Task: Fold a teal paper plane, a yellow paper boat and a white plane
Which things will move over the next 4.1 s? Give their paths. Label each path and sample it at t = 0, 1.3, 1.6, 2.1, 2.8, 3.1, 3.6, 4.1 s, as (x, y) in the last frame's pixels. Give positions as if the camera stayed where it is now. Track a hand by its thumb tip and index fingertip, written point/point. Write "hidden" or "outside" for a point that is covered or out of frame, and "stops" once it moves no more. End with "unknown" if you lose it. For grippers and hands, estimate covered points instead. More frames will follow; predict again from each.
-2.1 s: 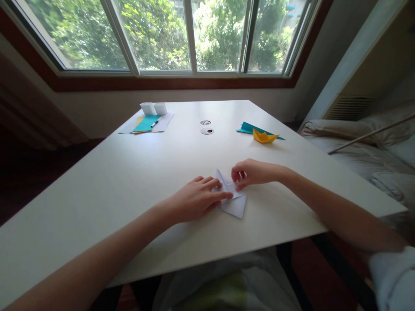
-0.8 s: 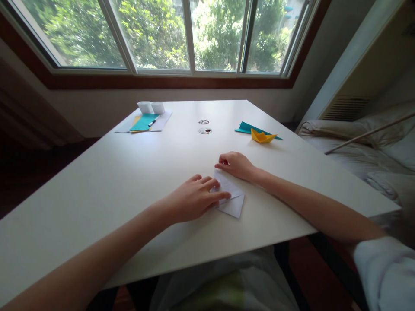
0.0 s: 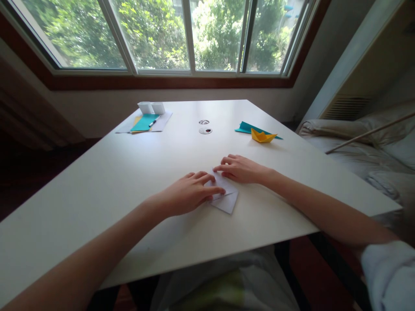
white folded origami paper: (224, 193) (213, 176) stops
left hand: (211, 196)/(225, 192) (206, 187)/(208, 188) (205, 182)/(206, 188) (205, 180)/(210, 183) (204, 191)/(211, 185) (201, 193)/(211, 184) (201, 197)/(210, 185) (205, 193)/(212, 188)
right hand: (223, 173)/(214, 171) (223, 189)/(221, 186) (220, 181)/(221, 185) (221, 178)/(215, 177) (215, 182)/(217, 180) (219, 181)/(217, 178) (222, 181)/(211, 175) (223, 182)/(212, 175)

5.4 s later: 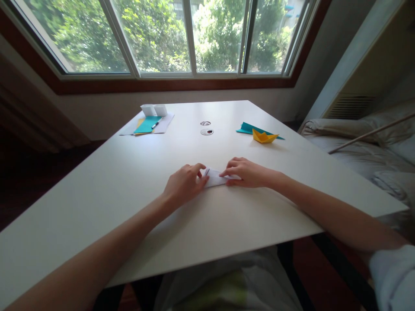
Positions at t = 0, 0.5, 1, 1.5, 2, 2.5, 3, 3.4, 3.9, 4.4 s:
left hand: (208, 177)/(205, 171) (200, 171)/(203, 171) (201, 190)/(205, 174) (193, 175)/(203, 174) (200, 195)/(205, 178) (203, 191)/(205, 176) (198, 173)/(202, 174) (200, 174)/(204, 174) (200, 169)/(200, 172) (197, 169)/(197, 173)
right hand: (227, 183)/(220, 179) (222, 193)/(214, 186) (220, 193)/(215, 185) (227, 186)/(227, 181) (225, 185)/(222, 178) (226, 173)/(223, 175) (223, 179)/(217, 169) (224, 168)/(225, 171) (227, 165)/(229, 167) (230, 165)/(227, 164)

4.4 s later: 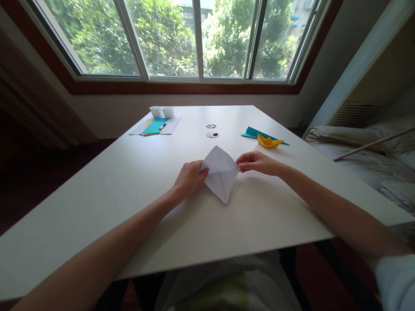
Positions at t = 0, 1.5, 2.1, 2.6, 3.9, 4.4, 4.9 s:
white folded origami paper: (220, 174) (224, 177) (225, 177) (227, 179) stops
left hand: (207, 169)/(206, 173) (212, 171)/(214, 173) (213, 172)/(216, 174) (209, 172)/(211, 172) (218, 175)/(214, 180) (221, 175)/(212, 179) (216, 177)/(210, 180)
right hand: (239, 167)/(235, 166) (232, 163)/(230, 162) (230, 165)/(228, 163) (233, 171)/(232, 173) (231, 172)/(230, 174) (230, 172)/(229, 175) (231, 178)/(233, 176)

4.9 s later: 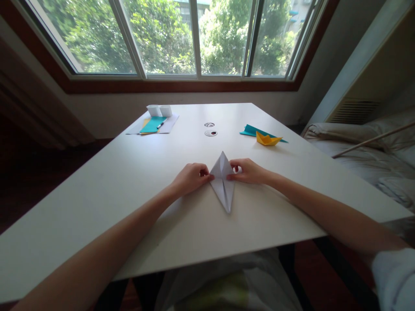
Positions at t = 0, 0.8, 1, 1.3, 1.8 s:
left hand: (213, 176)/(207, 179) (218, 187)/(218, 174) (222, 193)/(218, 169) (225, 194)/(219, 169) (223, 197)/(220, 175)
right hand: (228, 177)/(230, 175) (231, 171)/(227, 169) (230, 173)/(227, 168) (229, 175)/(225, 169) (229, 178)/(221, 168)

